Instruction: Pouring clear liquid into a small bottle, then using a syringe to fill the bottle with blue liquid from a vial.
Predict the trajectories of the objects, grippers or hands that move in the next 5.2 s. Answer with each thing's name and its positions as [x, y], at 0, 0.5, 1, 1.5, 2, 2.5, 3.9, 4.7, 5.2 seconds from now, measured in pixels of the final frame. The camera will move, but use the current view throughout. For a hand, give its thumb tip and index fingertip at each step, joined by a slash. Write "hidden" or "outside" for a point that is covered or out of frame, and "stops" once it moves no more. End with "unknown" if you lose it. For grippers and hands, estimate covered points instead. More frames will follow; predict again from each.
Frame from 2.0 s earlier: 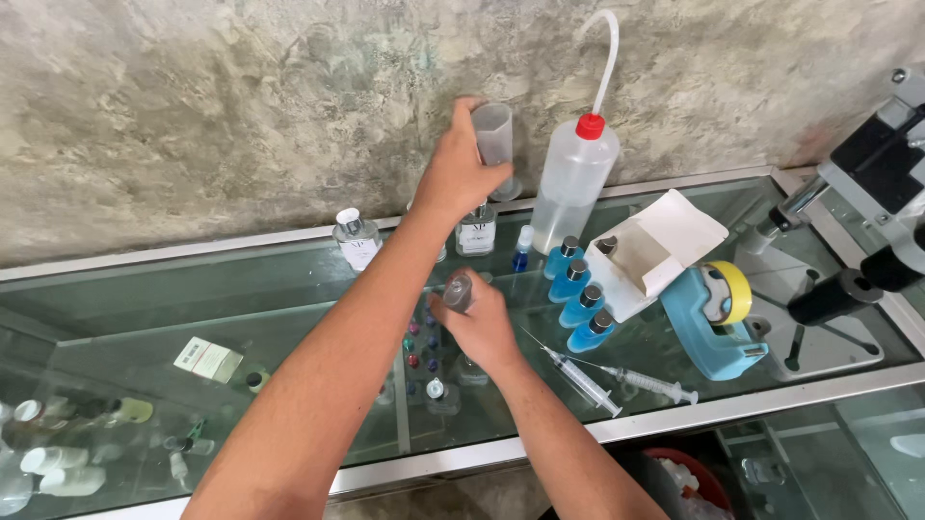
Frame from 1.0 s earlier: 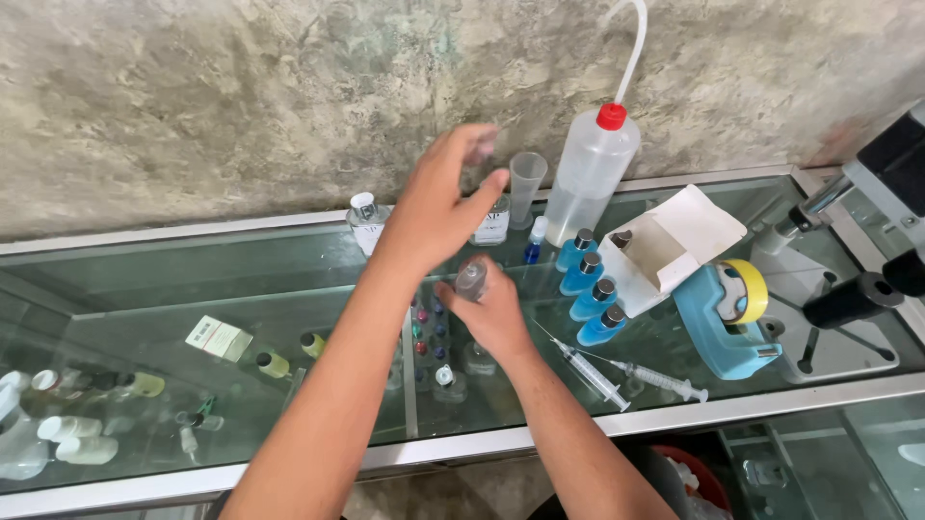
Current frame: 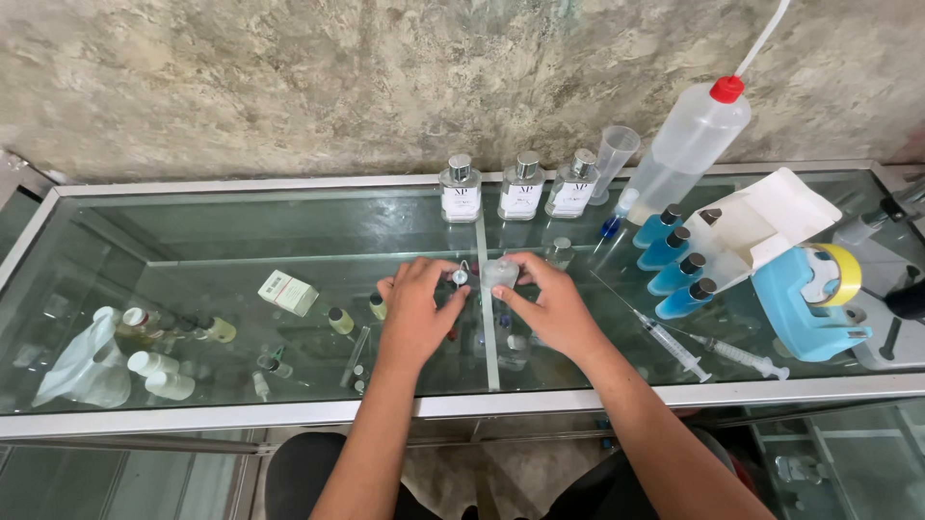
small dark blue vial: [611, 227] [611, 227] [611, 227] [611, 227] [611, 227] hidden [592, 345] [586, 345] [587, 319]
white vial spray cap: [626, 202] [626, 202] [626, 202] [626, 202] [626, 202] hidden [606, 315] [600, 300] [592, 277]
clear syringe with needle: [671, 345] [671, 345] [671, 345] [686, 353] [734, 349] stops
clear syringe with needle: [744, 357] [744, 357] [754, 357] [826, 367] [829, 401] [645, 343] [665, 342] stops
left hand: [467, 295]/[458, 276] [461, 299]/[442, 253] [573, 383]/[572, 369] [649, 335]/[668, 334] [705, 321]/[702, 300] [600, 217]/[626, 204] [611, 329]/[615, 295] [601, 310]/[613, 286] [627, 290]/[587, 282]
right hand: [499, 290]/[501, 265] [515, 313]/[519, 272] [753, 368]/[742, 341] [832, 383]/[833, 351] [822, 413]/[837, 392] [648, 357]/[641, 334] [567, 344]/[570, 355] [589, 326]/[562, 310] [576, 322]/[574, 301]

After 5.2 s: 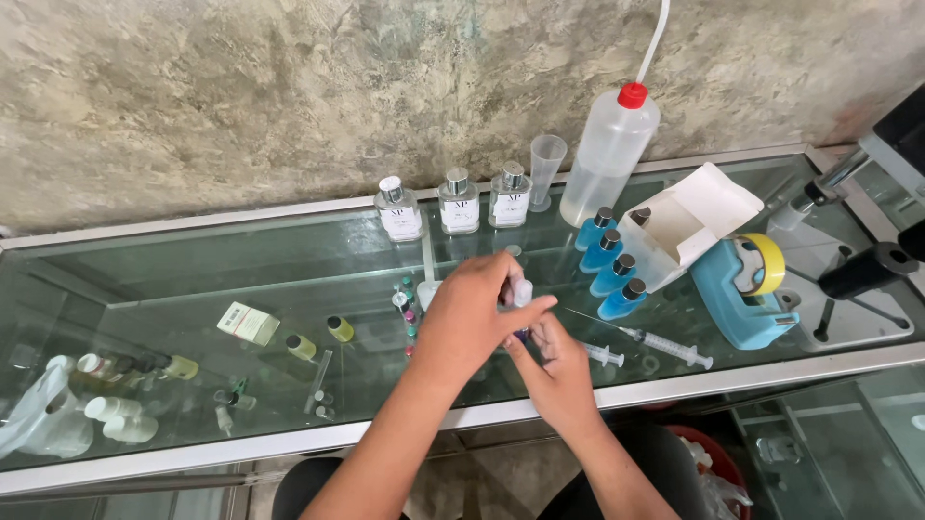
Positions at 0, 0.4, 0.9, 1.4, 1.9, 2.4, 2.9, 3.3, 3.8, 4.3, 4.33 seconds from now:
small dark blue vial: [523, 332] [539, 296] [530, 283] [526, 283] [526, 283] [532, 287] [482, 343] [476, 345] [475, 344] [442, 359] [442, 357]
white vial spray cap: [520, 292] [502, 216] [501, 226] [510, 234] [509, 249] stops
clear syringe with needle: [596, 352] [591, 351] [585, 349] [581, 347] [629, 359] [742, 263] [609, 238] [537, 256] [517, 256] [488, 184] [477, 183]
left hand: [549, 303]/[510, 299] [525, 214]/[523, 218] [494, 217]/[516, 222] [508, 245]/[514, 232] [500, 249]/[510, 233] [542, 292]/[532, 276] [486, 357]/[496, 326] [482, 356]/[490, 326] [482, 354]/[488, 326] [450, 366]/[451, 342] [450, 366]/[451, 342]
right hand: [508, 337]/[506, 317] [523, 306]/[530, 281] [523, 298]/[530, 268] [587, 367]/[577, 338] [628, 373]/[634, 344] [798, 246]/[734, 267] [634, 225]/[617, 231] [568, 241]/[545, 252] [549, 240]/[523, 247] [545, 155]/[500, 180] [534, 156]/[491, 180]

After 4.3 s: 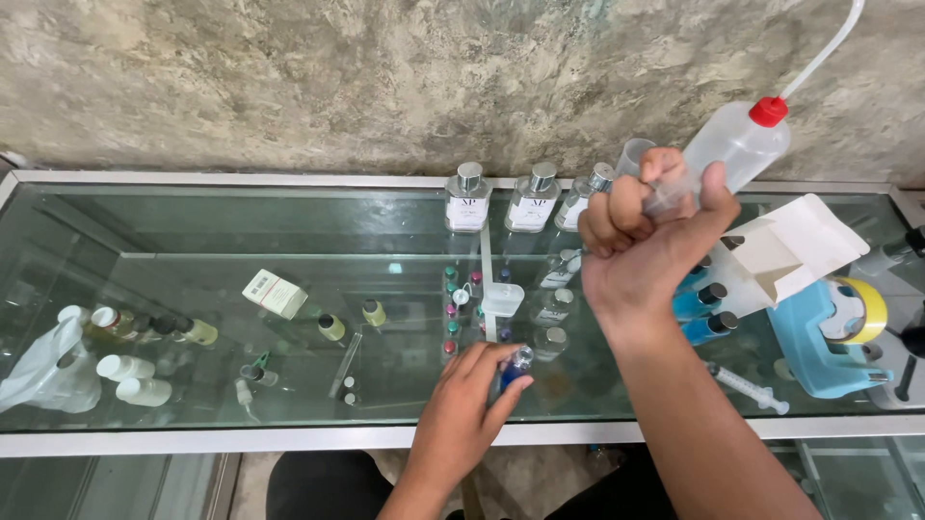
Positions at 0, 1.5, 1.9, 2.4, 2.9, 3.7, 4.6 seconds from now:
clear syringe with needle: [663, 196] [661, 230] [616, 264] [599, 278] [632, 211] [573, 217] [644, 269]
right hand: [716, 171]/[645, 190] [690, 215]/[661, 218] [638, 250]/[610, 258] [625, 268]/[588, 264] [689, 193]/[614, 183] [596, 196]/[560, 208] [657, 258]/[643, 260]

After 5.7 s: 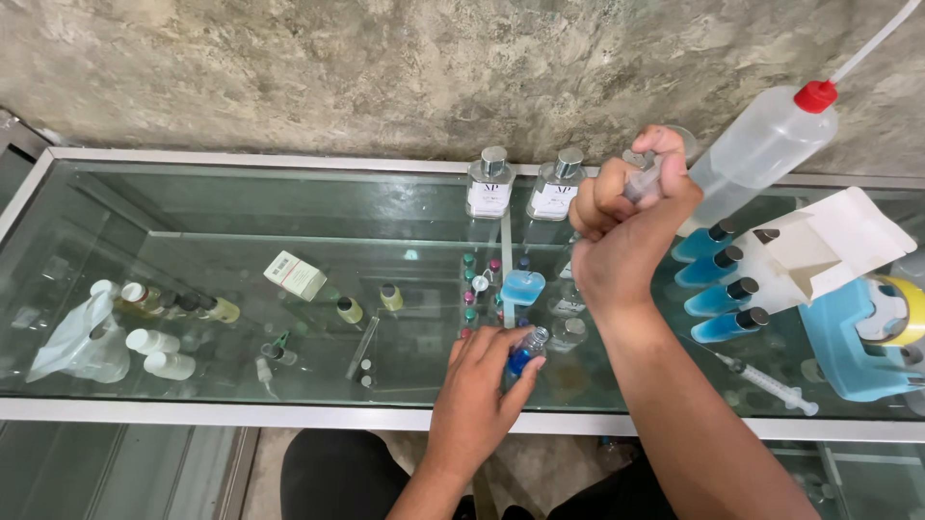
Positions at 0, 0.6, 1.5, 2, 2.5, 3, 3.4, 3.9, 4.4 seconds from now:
clear syringe with needle: [642, 182] [609, 191] [672, 241] [653, 248] [663, 242] [637, 183] [615, 189] hidden hidden
right hand: [671, 157]/[636, 161] [626, 168]/[605, 171] [690, 237]/[665, 237] [667, 238]/[641, 247] [689, 236]/[652, 221] [666, 164]/[627, 163] [639, 173]/[610, 172] [657, 513]/[688, 517] [621, 494]/[636, 508]

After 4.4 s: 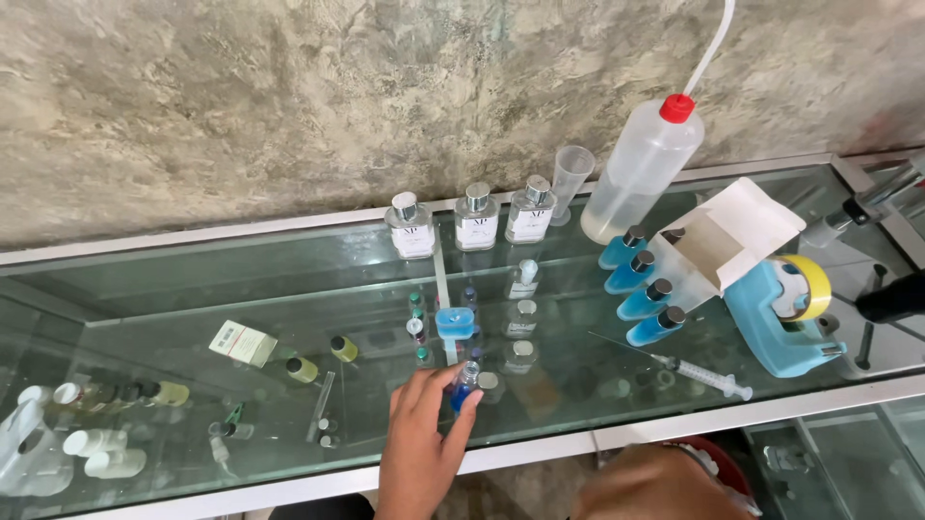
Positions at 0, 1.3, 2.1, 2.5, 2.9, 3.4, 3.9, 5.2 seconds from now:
small dark blue vial: [462, 387] [462, 381] [521, 398] [537, 403] [522, 404] [543, 400] [562, 392] [568, 246]
white vial spray cap: [528, 270] [528, 270] [561, 339] [577, 351] [553, 359] [568, 353] [576, 343] [580, 221]
left hand: [475, 399]/[466, 368] [472, 396]/[465, 363] [529, 410]/[534, 369] [548, 415]/[555, 386] [541, 405]/[548, 376] [561, 407]/[564, 365] [580, 397]/[585, 374] [588, 290]/[577, 268]
right hand: outside [532, 304]/[518, 276] [578, 341]/[557, 318] [590, 356]/[578, 332] [581, 364]/[560, 347] [559, 369]/[573, 344] [576, 362]/[571, 324] [546, 393]/[538, 348]

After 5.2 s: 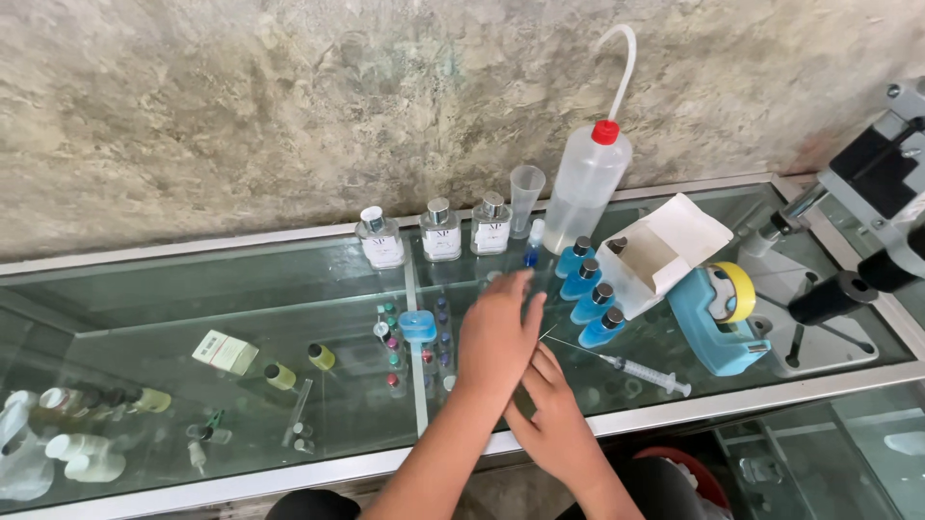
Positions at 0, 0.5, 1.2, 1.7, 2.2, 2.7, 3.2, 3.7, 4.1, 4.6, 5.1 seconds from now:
clear syringe with needle: [473, 392] [473, 392] [473, 392] [473, 392] [473, 392] [473, 392] [473, 392] [473, 392] [473, 392] [470, 400] [502, 398]
left hand: [539, 296]/[531, 276] [366, 356]/[349, 323] [370, 356]/[356, 325] [369, 355]/[357, 324] [372, 354]/[363, 320] [372, 353]/[363, 320] [371, 354]/[363, 320] [373, 354]/[364, 321] [387, 345]/[375, 317] [388, 356]/[359, 326] [430, 348]/[400, 312]
right hand: [498, 389]/[492, 349] [488, 395]/[460, 376] [483, 389]/[459, 385] [482, 390]/[461, 384] [482, 393]/[460, 383] [482, 394]/[458, 385] [481, 395]/[455, 381] [479, 399]/[452, 387] [477, 400]/[455, 393] [476, 406]/[461, 395] [497, 408]/[486, 389]

